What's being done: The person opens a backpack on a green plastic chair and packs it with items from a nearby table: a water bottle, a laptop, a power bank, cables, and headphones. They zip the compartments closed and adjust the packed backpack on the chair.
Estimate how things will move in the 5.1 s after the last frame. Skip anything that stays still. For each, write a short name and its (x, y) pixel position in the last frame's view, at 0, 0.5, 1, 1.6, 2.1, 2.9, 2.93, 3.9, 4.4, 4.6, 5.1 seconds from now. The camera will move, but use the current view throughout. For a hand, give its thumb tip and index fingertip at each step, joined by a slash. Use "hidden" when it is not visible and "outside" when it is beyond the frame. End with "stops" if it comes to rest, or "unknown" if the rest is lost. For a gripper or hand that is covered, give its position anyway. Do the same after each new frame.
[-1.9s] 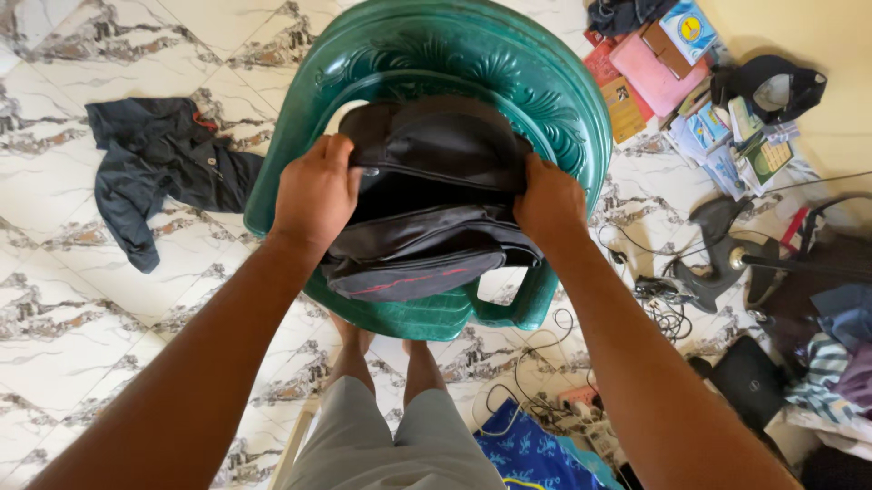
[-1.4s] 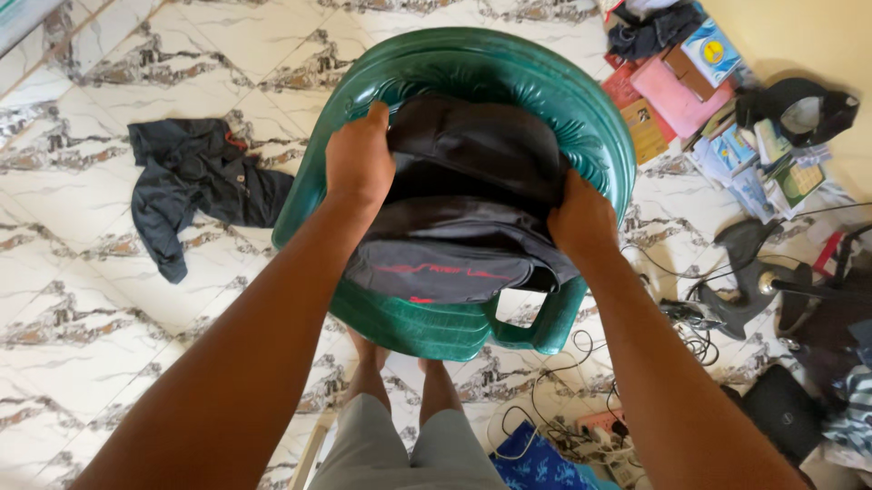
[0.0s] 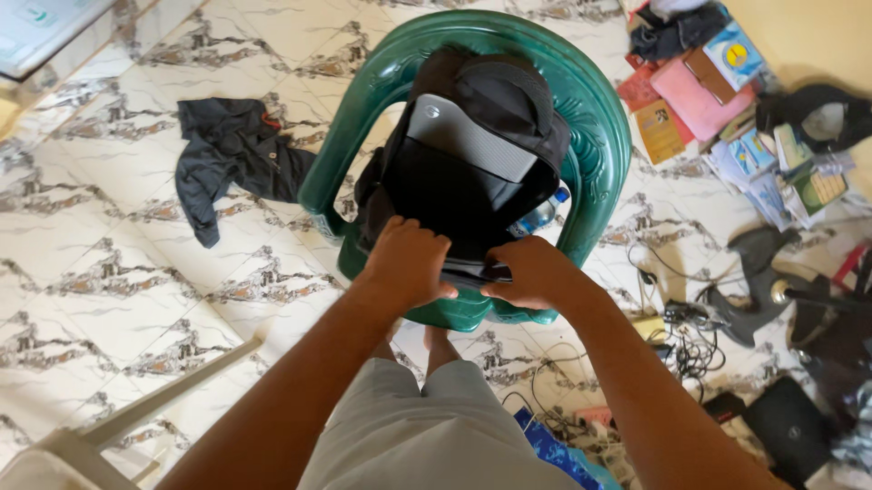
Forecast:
black backpack with red logo: (461, 170) (456, 155) (474, 161) (446, 145) (446, 145) (446, 145) (446, 145) (446, 145) (454, 176) stops
black laptop charger with bundled cables: hidden hidden outside outside outside outside outside (324, 334) (620, 199) (661, 188) (654, 220)
left hand: (450, 296)/(435, 255) (446, 291)/(438, 240) (337, 387)/(298, 344) outside outside outside outside (323, 373)/(338, 342) (500, 177)/(493, 127) (501, 178)/(492, 124) (492, 245)/(482, 215)
right hand: (485, 294)/(491, 270) (450, 281)/(443, 237) (441, 198)/(450, 138) (329, 292)/(309, 251) outside outside outside (335, 364)/(347, 294) (574, 231)/(605, 210) (611, 223)/(643, 201) (612, 246)/(654, 228)

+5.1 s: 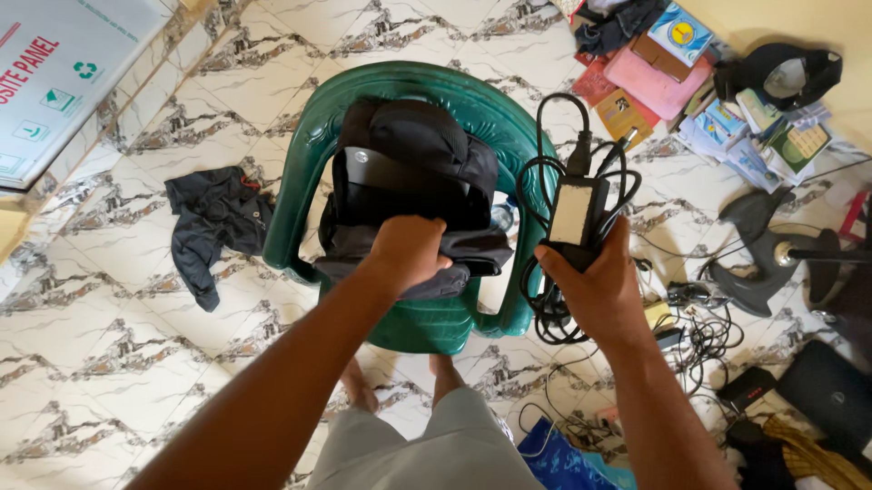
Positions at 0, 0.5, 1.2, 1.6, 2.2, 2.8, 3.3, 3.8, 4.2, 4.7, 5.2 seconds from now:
black backpack with red logo: (413, 197) (413, 203) (409, 207) (410, 208) (410, 209) (405, 224) (404, 216) (403, 206) (397, 197) (374, 208) (360, 246)
black laptop charger with bundled cables: (574, 218) (448, 262) hidden hidden hidden hidden (399, 262) (389, 255) (361, 250) hidden hidden
left hand: (449, 265)/(435, 238) (404, 311)/(401, 313) (409, 328)/(410, 330) (410, 342)/(410, 342) (412, 337)/(408, 338) (394, 346)/(393, 345) (390, 346)/(390, 339) (397, 327)/(399, 316) (399, 299)/(394, 277) (370, 389)/(342, 329) outside
right hand: (542, 250)/(584, 224) (493, 271)/(468, 246) (415, 269)/(403, 240) (415, 262)/(412, 241) (429, 269)/(432, 253) (415, 288)/(428, 270) (417, 268)/(416, 257) (404, 279)/(399, 261) (407, 271)/(402, 266) (385, 298)/(391, 260) (345, 210)/(331, 166)

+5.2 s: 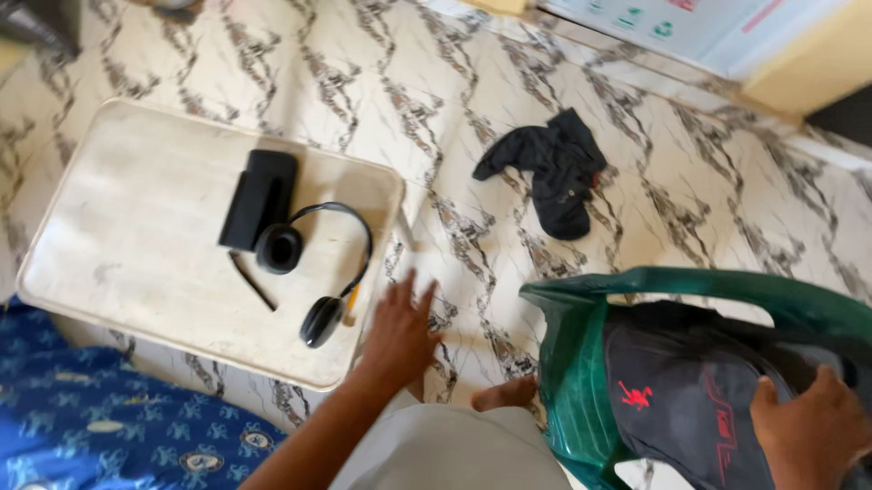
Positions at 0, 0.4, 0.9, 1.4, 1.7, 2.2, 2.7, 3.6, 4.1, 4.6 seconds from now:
black backpack with red logo: (722, 395) (732, 398) (732, 398) (732, 398) (732, 398) (732, 398) (785, 410) (740, 401) (752, 409) (763, 406)
black rectangular power bank: (243, 211) (243, 211) (258, 203) (238, 208) (244, 214) (556, 311) outside outside hidden hidden
left hand: (445, 340)/(431, 283) (256, 247)/(215, 228) (281, 231)/(235, 219) (259, 229)/(234, 246) (252, 233)/(262, 240) (558, 342)/(549, 321) (834, 489)/(837, 456) (731, 457)/(726, 455) (704, 476)/(700, 473) (720, 486)/(720, 478)
right hand: (763, 381)/(823, 373) (486, 319)/(496, 272) (444, 334)/(448, 291) (428, 341)/(432, 296) (424, 334)/(437, 291) (534, 368)/(570, 297) outside outside (673, 400)/(679, 380) (662, 360)/(659, 346)

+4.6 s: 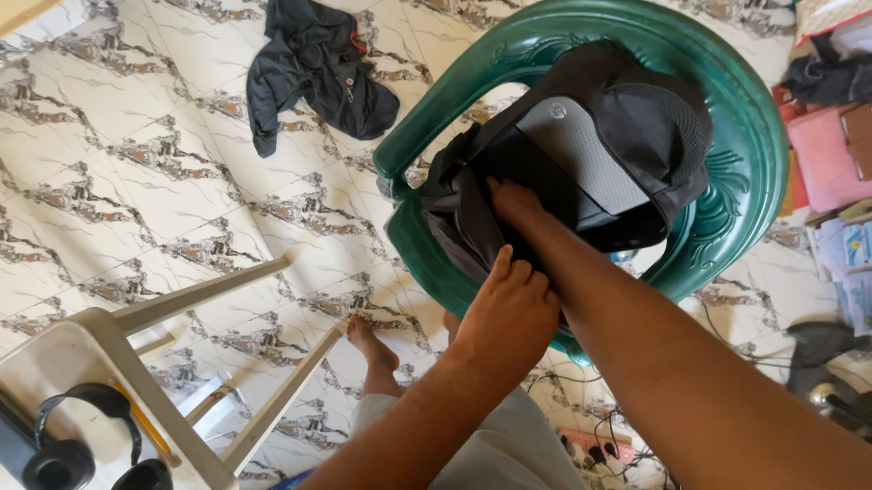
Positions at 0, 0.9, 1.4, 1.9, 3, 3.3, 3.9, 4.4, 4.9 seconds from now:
black backpack with red logo: (559, 177) (562, 198) (503, 219) (503, 219) (503, 219) (503, 219) (530, 211) (540, 190) (557, 200)
black zippered wallet with strap: (14, 438) (14, 438) (14, 438) outside outside outside (700, 227) (665, 272) (510, 277)
left hand: (537, 317)/(537, 306) (268, 320)/(217, 296) (33, 431)/outside (62, 420)/(27, 441) outside (36, 409)/(95, 394) (529, 260)/(561, 225) (507, 285)/(507, 282) (474, 337)/(474, 334)
right hand: (487, 190)/(480, 175) (574, 175)/(595, 156) outside outside outside (93, 456)/(121, 380) (696, 342)/(727, 309) (749, 317)/(722, 277) (518, 283)/(533, 252)

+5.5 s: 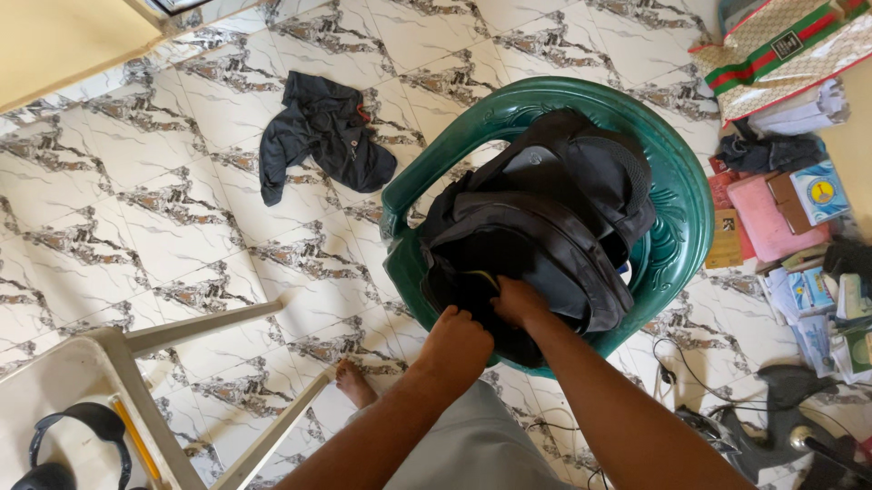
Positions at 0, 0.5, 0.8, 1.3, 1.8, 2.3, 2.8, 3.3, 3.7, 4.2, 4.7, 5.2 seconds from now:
black backpack with red logo: (531, 231) (534, 233) (524, 232) (523, 242) (191, 451) (191, 451) (191, 451) (191, 451) (191, 451) (191, 451) (191, 451) (545, 222)
black over-ear headphones: (79, 449) (79, 449) (79, 449) (79, 449) (102, 442) (13, 484) outside outside outside (290, 350) (747, 302) outside
left hand: (473, 351)/(474, 352) (479, 347)/(479, 345) (500, 333)/(508, 311) (270, 361)/(239, 331) (163, 446)/(163, 441) (83, 484)/(80, 479) outside outside outside (248, 458)/(228, 326) (624, 301)/(636, 193) (572, 277)/(585, 265)
right hand: (487, 301)/(494, 285) (486, 288)/(469, 251) (485, 276)/(483, 257) (512, 231)/(524, 223) (145, 404)/(140, 390) outside outside outside (111, 368)/(118, 367) (439, 316)/(420, 317) (793, 334)/(849, 291) (866, 329)/outside

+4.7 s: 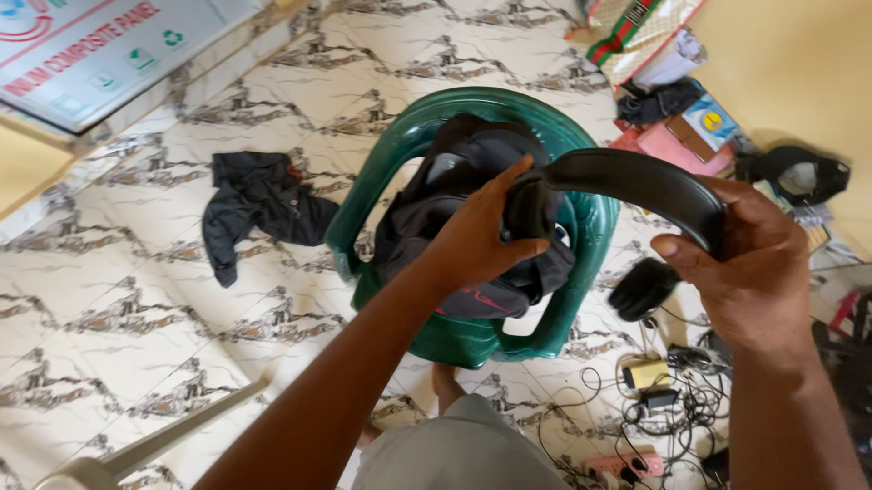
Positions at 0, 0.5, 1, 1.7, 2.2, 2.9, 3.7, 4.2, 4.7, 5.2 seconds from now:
black over-ear headphones: (616, 220) (710, 203) (500, 189) (457, 250) (453, 258) hidden hidden hidden hidden hidden
left hand: (542, 257)/(522, 166) (516, 258)/(524, 244) (458, 312)/(455, 313) (459, 322)/(458, 316) (472, 301)/(473, 293) (455, 252)/(443, 230) (425, 286)/(423, 267) (430, 229)/(400, 191) (488, 198)/(495, 139) (502, 193)/(527, 150)
right hand: (663, 235)/(688, 188) (721, 215)/(758, 189) (545, 206)/(554, 173) (472, 249)/(464, 228) (470, 269)/(478, 252) (514, 287)/(516, 261) (523, 295)/(538, 282) (569, 249)/(571, 246) (540, 262)/(543, 256) (516, 286)/(504, 267)

